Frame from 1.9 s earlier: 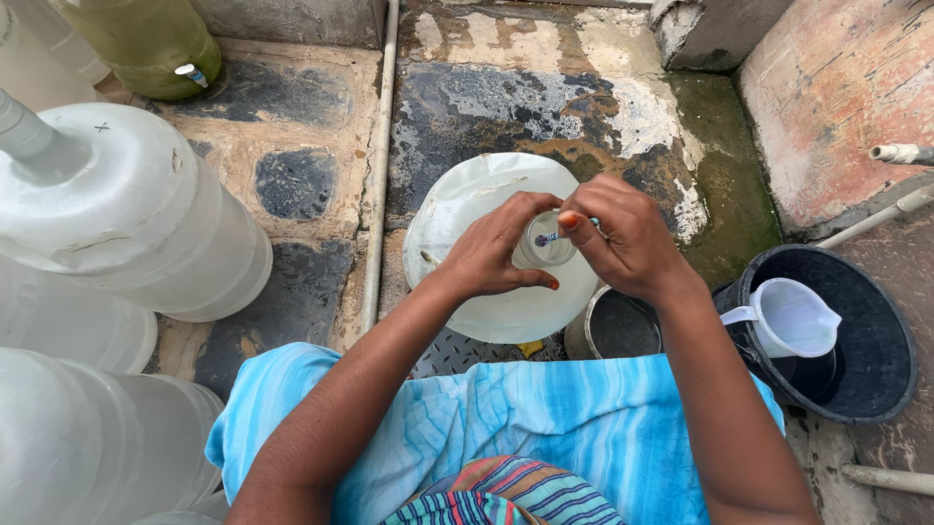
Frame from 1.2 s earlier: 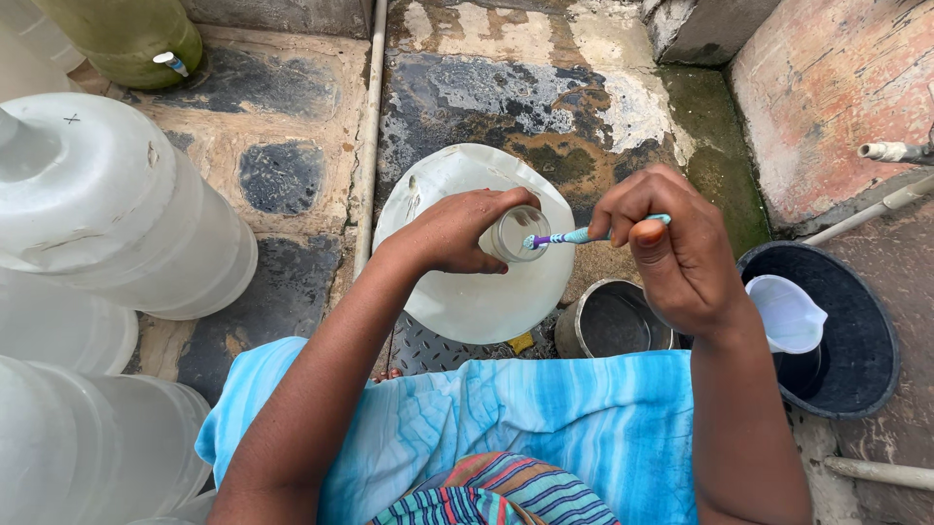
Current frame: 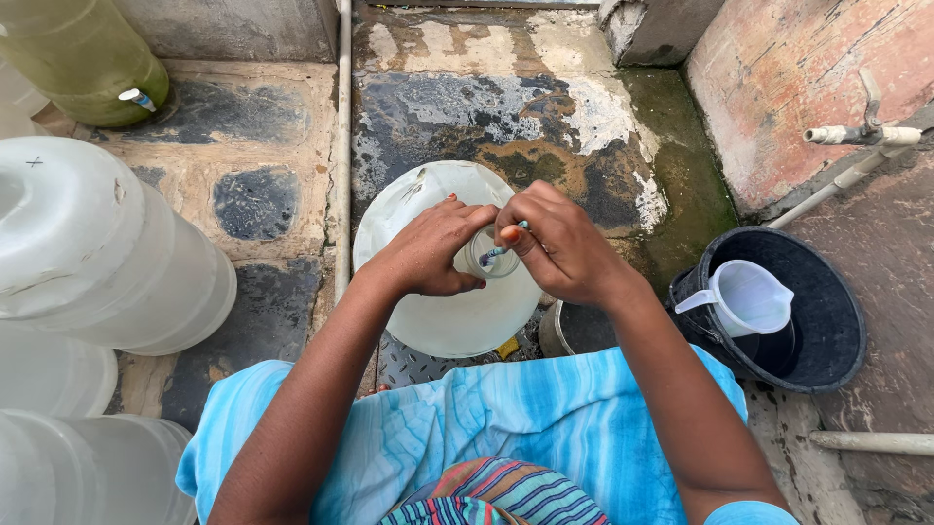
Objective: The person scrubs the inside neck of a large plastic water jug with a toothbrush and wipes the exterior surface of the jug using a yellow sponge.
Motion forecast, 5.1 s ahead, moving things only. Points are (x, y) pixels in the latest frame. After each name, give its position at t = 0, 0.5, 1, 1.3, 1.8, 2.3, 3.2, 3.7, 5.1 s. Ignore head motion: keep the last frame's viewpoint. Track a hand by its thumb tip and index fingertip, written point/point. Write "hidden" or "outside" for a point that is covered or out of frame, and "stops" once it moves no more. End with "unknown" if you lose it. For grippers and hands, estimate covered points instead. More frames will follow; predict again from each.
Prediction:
large translucent plastic water jug: (450, 260) (459, 250) (449, 260) (444, 262) (456, 256) (451, 259) (453, 258) (464, 256) (412, 242)
teal and purple toothbrush: (505, 244) (531, 235) (534, 239) (530, 237) (535, 234) (522, 242) (520, 243) (530, 241) hidden
left hand: (475, 292)/(499, 225) (502, 277)/(505, 207) (484, 285)/(504, 224) (484, 282)/(506, 218) (510, 274)/(511, 212) (498, 282)/(505, 219) (492, 281)/(508, 221) (518, 281)/(514, 223) (460, 259)/(461, 199)
right hand: (500, 232)/(510, 234) (538, 229)/(547, 234) (553, 224)/(552, 234) (551, 228)/(555, 235) (534, 220)/(538, 227) (513, 228)/(521, 230) (519, 233)/(528, 239) (521, 231)/(532, 238) (573, 312)/(579, 305)

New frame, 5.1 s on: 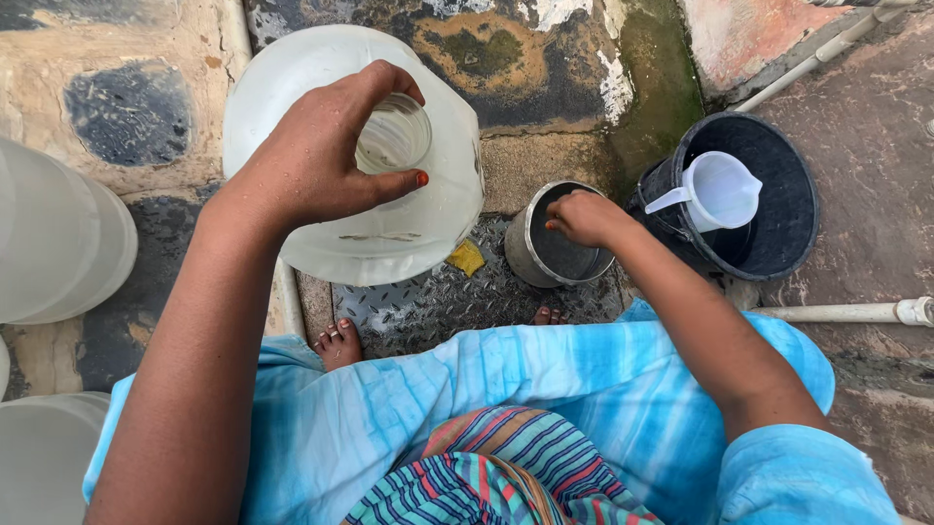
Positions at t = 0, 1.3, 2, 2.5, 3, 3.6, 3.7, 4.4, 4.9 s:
large translucent plastic water jug: (355, 160) hidden hidden (309, 137) (324, 144) (318, 172) (319, 181) (335, 190) (276, 164)
yellow sponge: (466, 258) (492, 81) (378, 96) (378, 96) (378, 96) (372, 132) (356, 64) (288, 59) (342, 129)
right hand: (542, 227)/(548, 219) (499, 93)/(508, 62) (479, 256)/(487, 245) (489, 280)/(486, 277) (560, 183)/(562, 177) (373, 210)/(384, 125) (388, 123)/(377, 69) (320, 81)/(302, 61) (365, 189)/(370, 116)

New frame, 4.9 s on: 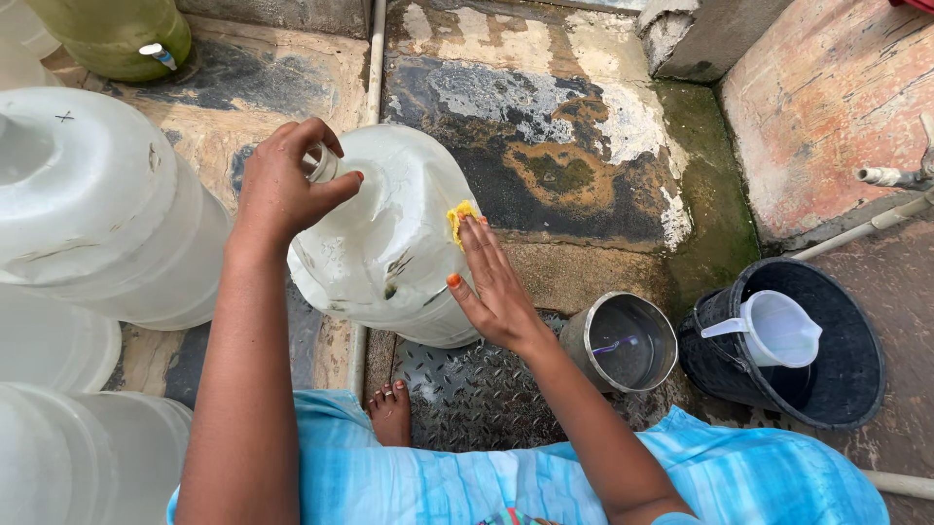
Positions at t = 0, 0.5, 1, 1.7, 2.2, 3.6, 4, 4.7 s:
large translucent plastic water jug: (387, 233) (386, 235) (398, 235) (407, 230) (422, 231) (391, 244) (389, 244) (356, 245)
yellow sponge: (461, 220) (461, 219) (455, 196) (433, 281) (425, 218) (444, 159) (491, 243) (480, 229)
left hand: (363, 186)/(340, 157) (353, 177)/(329, 155) (364, 174)/(340, 151) (365, 172)/(344, 146) (399, 172)/(378, 145) (331, 179)/(308, 163) (321, 168)/(301, 156) (277, 168)/(248, 164)
right hand: (453, 266)/(466, 208) (450, 268)/(464, 209) (446, 257)/(457, 186) (419, 343)/(423, 285) (380, 301)/(399, 215) (473, 178)/(438, 159) (508, 241)/(479, 227) (481, 259)/(461, 232)

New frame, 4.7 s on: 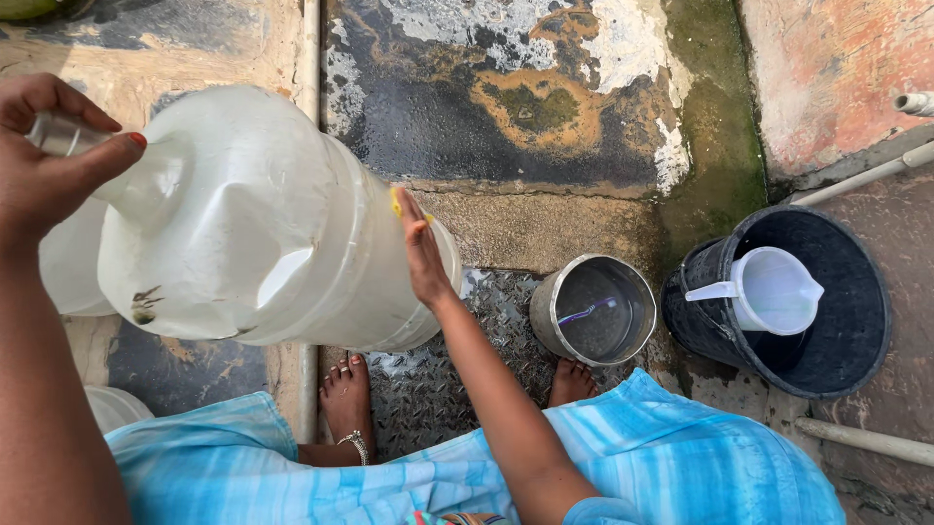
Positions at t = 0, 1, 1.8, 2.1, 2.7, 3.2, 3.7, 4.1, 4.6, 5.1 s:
large translucent plastic water jug: (270, 226) (313, 201) (315, 186) (325, 183) (339, 190) (340, 195) (331, 193) (334, 200) (328, 217) (332, 199)
yellow sponge: (401, 204) (481, 201) (384, 190) (493, 217) (514, 200) (491, 194) (347, 269) (355, 205) (317, 132) (387, 203)
left hand: (136, 144)/(97, 143) (161, 134)/(117, 128) (158, 123)/(97, 119) (158, 127)/(102, 124) (168, 132)/(104, 123) (199, 146)/(141, 118) (218, 136)/(163, 116) (232, 138)/(180, 119) (253, 129)/(199, 122) (229, 131)/(183, 113)
right hand: (422, 232)/(409, 193) (483, 209)/(476, 178) (372, 280)/(389, 195) (474, 235)/(493, 208) (512, 203)/(518, 187) (480, 220)/(495, 185) (310, 343)/(349, 262) (315, 298)/(343, 206) (261, 212)/(283, 134) (338, 289)/(384, 201)

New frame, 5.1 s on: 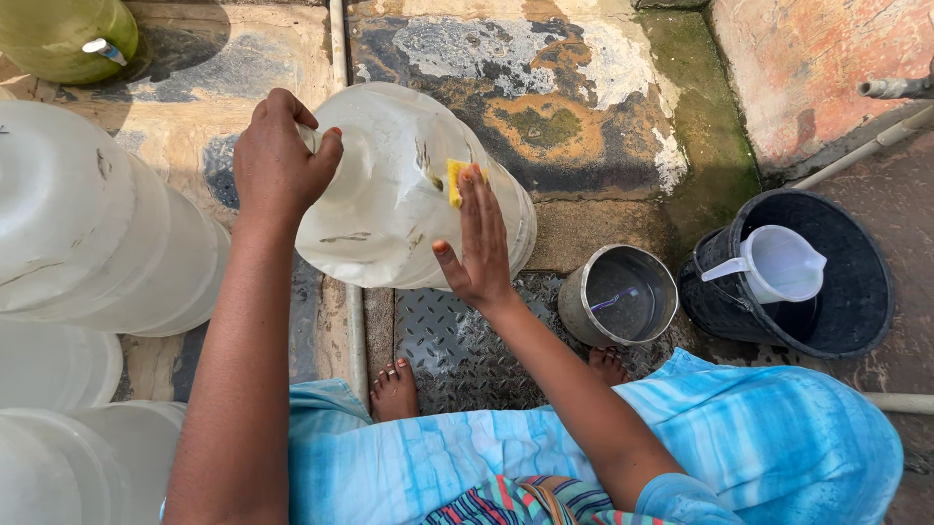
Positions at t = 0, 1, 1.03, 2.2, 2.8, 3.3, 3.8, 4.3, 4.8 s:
large translucent plastic water jug: (409, 190) (405, 186) (405, 184) (405, 190) (409, 200) (416, 209) (419, 221) (413, 208) (419, 200)
yellow sponge: (461, 182) (453, 200) (460, 204) (498, 202) (471, 198) (445, 195) (505, 193) (453, 158) (406, 221)
left hand: (333, 137)/(300, 125) (293, 145)/(264, 137) (292, 145)/(263, 137) (310, 149)/(261, 135) (306, 154)/(254, 143) (313, 155)/(267, 146) (346, 163)/(312, 132) (355, 157)/(321, 136) (372, 154)/(347, 140)
right hand: (425, 254)/(456, 183) (452, 270)/(460, 206) (447, 273)/(459, 210) (486, 247)/(501, 198) (577, 241)/(527, 241) (475, 227)/(456, 192) (523, 197)/(511, 188) (402, 237)/(437, 155) (401, 280)/(384, 228)

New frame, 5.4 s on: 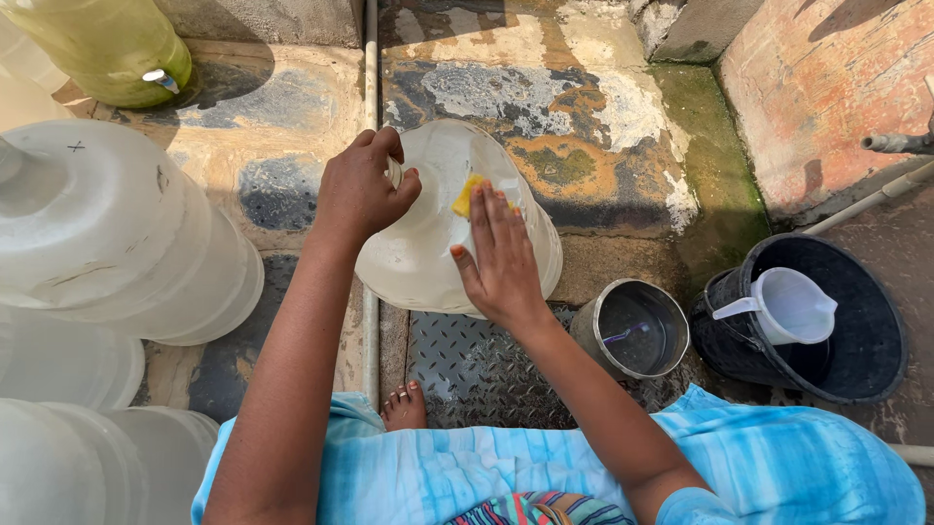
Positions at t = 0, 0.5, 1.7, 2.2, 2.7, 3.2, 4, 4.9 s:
large translucent plastic water jug: (455, 219) (456, 217) (454, 227) (453, 216) (452, 230) (440, 227) (430, 224) (434, 222)
yellow sponge: (473, 197) (494, 235) (510, 183) (473, 272) (552, 240) (546, 229) (567, 242) hidden
left hand: (411, 177)/(393, 161) (408, 173)/(392, 159) (396, 188)/(380, 172) (386, 173)/(368, 164) (379, 191)/(365, 180) (349, 178)/(335, 176) (335, 176)/(317, 181) (328, 174)/(308, 173)
right hand: (455, 243)/(478, 190) (501, 244)/(502, 228) (514, 204)/(509, 186) (438, 318)/(472, 265) (580, 235)/(547, 227) (539, 243)/(546, 223) (544, 251)/(563, 239) (583, 273)/(527, 271)

